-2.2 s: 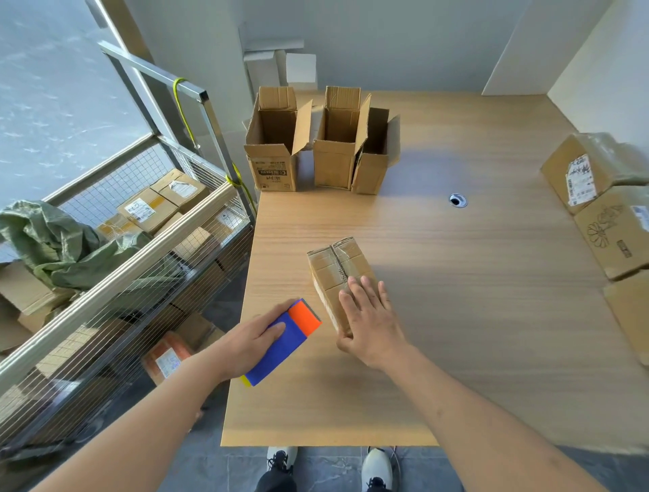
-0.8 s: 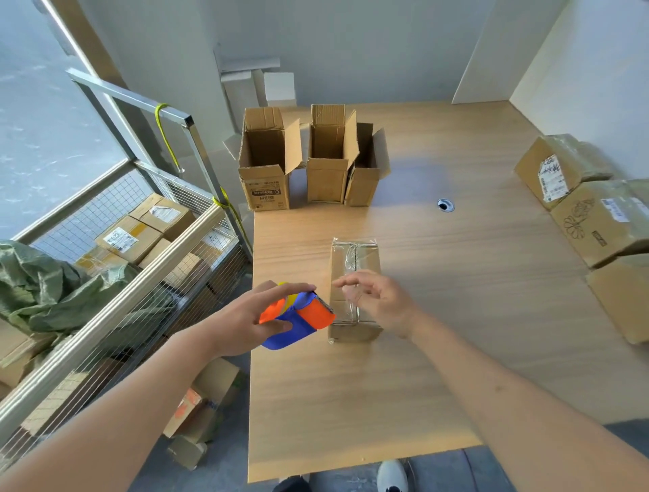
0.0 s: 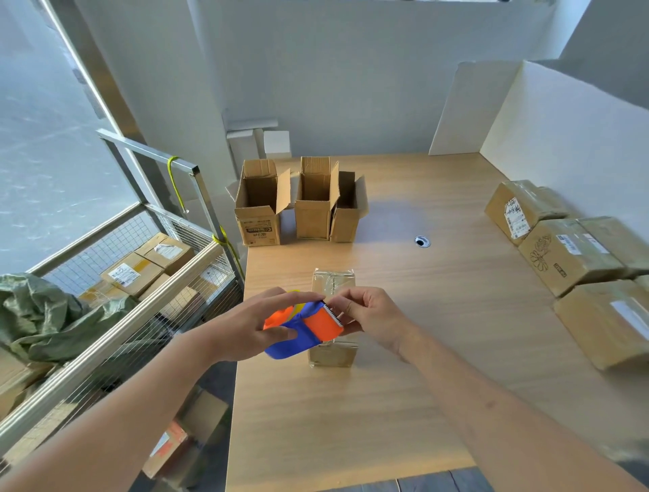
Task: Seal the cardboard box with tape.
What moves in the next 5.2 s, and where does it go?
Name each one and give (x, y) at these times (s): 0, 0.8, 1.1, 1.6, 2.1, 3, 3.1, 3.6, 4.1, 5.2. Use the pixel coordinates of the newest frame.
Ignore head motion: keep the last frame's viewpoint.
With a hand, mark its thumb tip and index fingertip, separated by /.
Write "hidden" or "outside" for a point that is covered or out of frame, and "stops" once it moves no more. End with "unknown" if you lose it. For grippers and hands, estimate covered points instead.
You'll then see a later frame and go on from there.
blue and orange tape dispenser: (300, 327) (285, 339) (256, 349) (264, 351) (276, 357) (277, 378) (277, 378) (277, 380) (273, 381) (264, 371)
left hand: (296, 330)/(321, 292) (295, 322)/(320, 297) (271, 332)/(296, 316) (279, 328)/(303, 317) (290, 330)/(313, 319) (278, 351)/(296, 331) (277, 351)/(296, 332) (281, 348)/(298, 335) (282, 345)/(293, 337) (328, 342)/(321, 326)
right hand: (333, 299)/(326, 309) (354, 307)/(352, 315) (378, 333)/(376, 342) (364, 338)/(361, 350) (371, 318)/(368, 310) (318, 334)/(327, 301) (318, 333)/(327, 302) (318, 334)/(326, 302) (316, 336)/(325, 302) (336, 364)/(327, 301)

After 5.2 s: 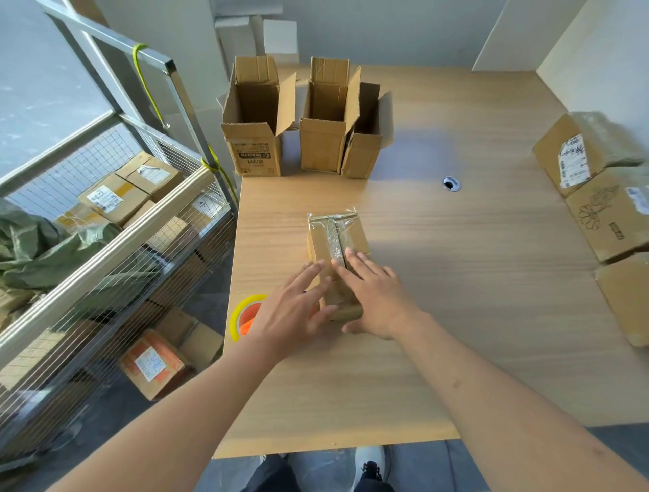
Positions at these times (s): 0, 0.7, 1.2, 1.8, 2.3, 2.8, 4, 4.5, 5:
small cardboard box with white label: (339, 263) (345, 262) (366, 285) (366, 284) (365, 287) (381, 297) (367, 281) stops
left hand: (333, 305)/(326, 283) (331, 309)/(333, 276) (374, 337)/(376, 300) (369, 332)/(378, 309) (350, 328)/(378, 304) (373, 324)/(393, 293) (365, 337)/(363, 287) (357, 337)/(359, 294) (341, 331)/(352, 301)
right hand: (340, 327)/(335, 254) (352, 314)/(347, 268) (391, 343)/(385, 312) (394, 341)/(397, 310) (397, 331)/(398, 321) (400, 309)/(417, 287) (379, 282)/(373, 250) (361, 334)/(362, 292) (365, 343)/(361, 291)

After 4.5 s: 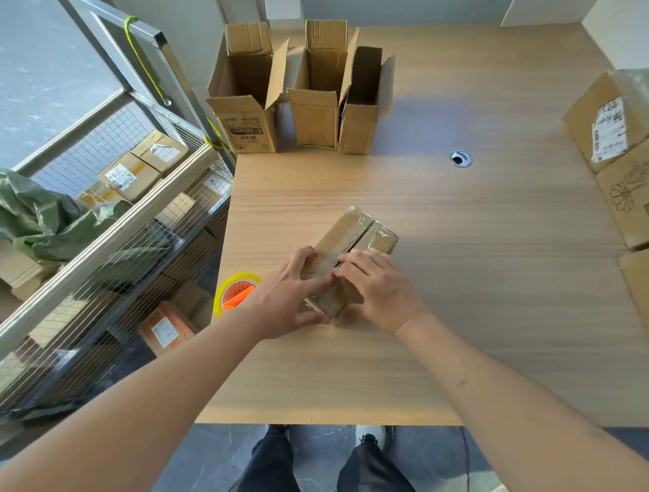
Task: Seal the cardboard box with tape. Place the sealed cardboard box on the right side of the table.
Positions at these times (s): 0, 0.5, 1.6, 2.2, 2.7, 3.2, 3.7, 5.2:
small cardboard box with white label: (348, 262) (348, 263) (344, 259) (348, 255) (348, 253) (351, 251) (439, 216) outside
left hand: (329, 319)/(336, 276) (315, 312)/(328, 283) (309, 314)/(323, 277) (287, 279)/(297, 242) (282, 266)/(293, 234) (284, 239)/(292, 201) (355, 177)/(366, 117) outside/(648, 86)
right hand: (335, 317)/(339, 274) (339, 326)/(339, 273) (335, 306)/(339, 257) (303, 300)/(339, 254) (308, 288)/(338, 249) (306, 256)/(354, 219) (392, 216)/(475, 151) outside

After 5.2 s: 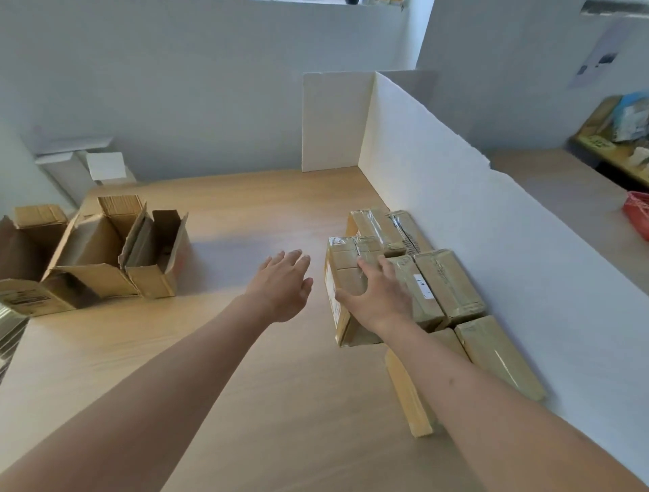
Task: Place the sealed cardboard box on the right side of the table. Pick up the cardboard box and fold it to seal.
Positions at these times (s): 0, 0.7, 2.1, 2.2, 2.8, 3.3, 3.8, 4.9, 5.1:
small cardboard box with white label: (357, 289) (342, 246) stops
narrow cardboard box: (158, 256) (158, 256) (158, 256) (158, 256) (159, 252) (155, 307) (137, 400) (105, 443) (103, 446)
left hand: (309, 278)/(306, 254) (319, 248)/(312, 237) (170, 271)/(167, 254) (150, 280)/(148, 262) (105, 299)/(110, 281) (101, 337)/(112, 304) (100, 424)/(105, 424) (82, 452)/(53, 393) (80, 451)/(77, 414)
right hand: (335, 288)/(359, 257) (331, 245)/(343, 228) (189, 258)/(199, 254) (168, 266)/(179, 261) (143, 276)/(142, 267) (142, 336)/(141, 337) (163, 408)/(158, 417) (126, 411)/(130, 409) (120, 433)/(131, 429)

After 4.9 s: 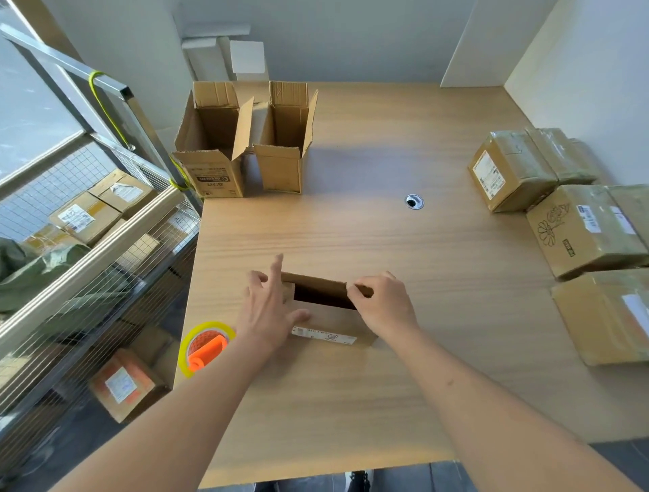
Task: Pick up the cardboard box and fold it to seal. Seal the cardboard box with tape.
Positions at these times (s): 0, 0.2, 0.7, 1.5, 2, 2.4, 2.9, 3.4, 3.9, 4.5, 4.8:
blue and orange tape dispenser: (211, 348) (211, 348) (223, 342) (246, 309) (269, 316) (268, 316) (268, 316) (269, 333) stops
narrow cardboard box: (324, 309) (321, 312) (312, 314) (294, 332) (303, 337) stops
left hand: (308, 313)/(281, 258) (308, 312)/(295, 282) (242, 347)/(235, 308) (242, 336)/(261, 295) (255, 341)/(301, 319) (256, 342)/(302, 318) (260, 339)/(302, 316) (268, 356)/(296, 321) (267, 360)/(295, 326) (269, 360)/(298, 330) (269, 362)/(298, 330)
right hand: (352, 284)/(347, 284) (343, 303)/(345, 303) (344, 310)/(341, 298) (327, 334)/(321, 312) (337, 322)/(325, 301) (334, 319)/(311, 311) (322, 318)/(309, 315) (323, 319)/(313, 321) (372, 328)/(366, 330) (362, 327)/(361, 330) (351, 340)/(350, 331)

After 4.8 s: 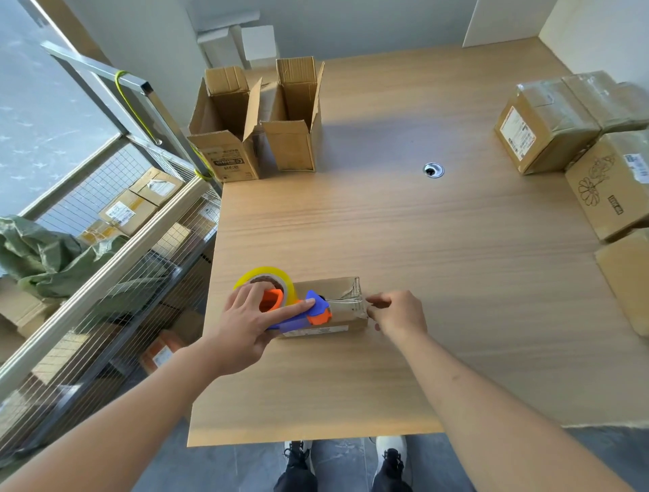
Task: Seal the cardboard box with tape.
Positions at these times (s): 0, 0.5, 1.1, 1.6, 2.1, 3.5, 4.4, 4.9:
blue and orange tape dispenser: (281, 302) (278, 302) (248, 307) (206, 315) (211, 328) (196, 323) (218, 334) (247, 362)
narrow cardboard box: (323, 306) (306, 307) (306, 307) (304, 307) (315, 302) (316, 304) (309, 295) (309, 295)
left hand: (279, 326)/(304, 294) (283, 323)/(306, 292) (255, 297)/(281, 278) (215, 303)/(237, 294) (214, 313)/(235, 297) (204, 304)/(222, 288) (213, 348)/(233, 299) (238, 374)/(265, 325)
right hand: (363, 308)/(362, 299) (340, 278)/(338, 264) (340, 277)/(337, 270) (340, 278)/(344, 273) (274, 295)/(289, 265) (256, 305)/(294, 270) (248, 324)/(252, 314) (285, 337)/(288, 340)

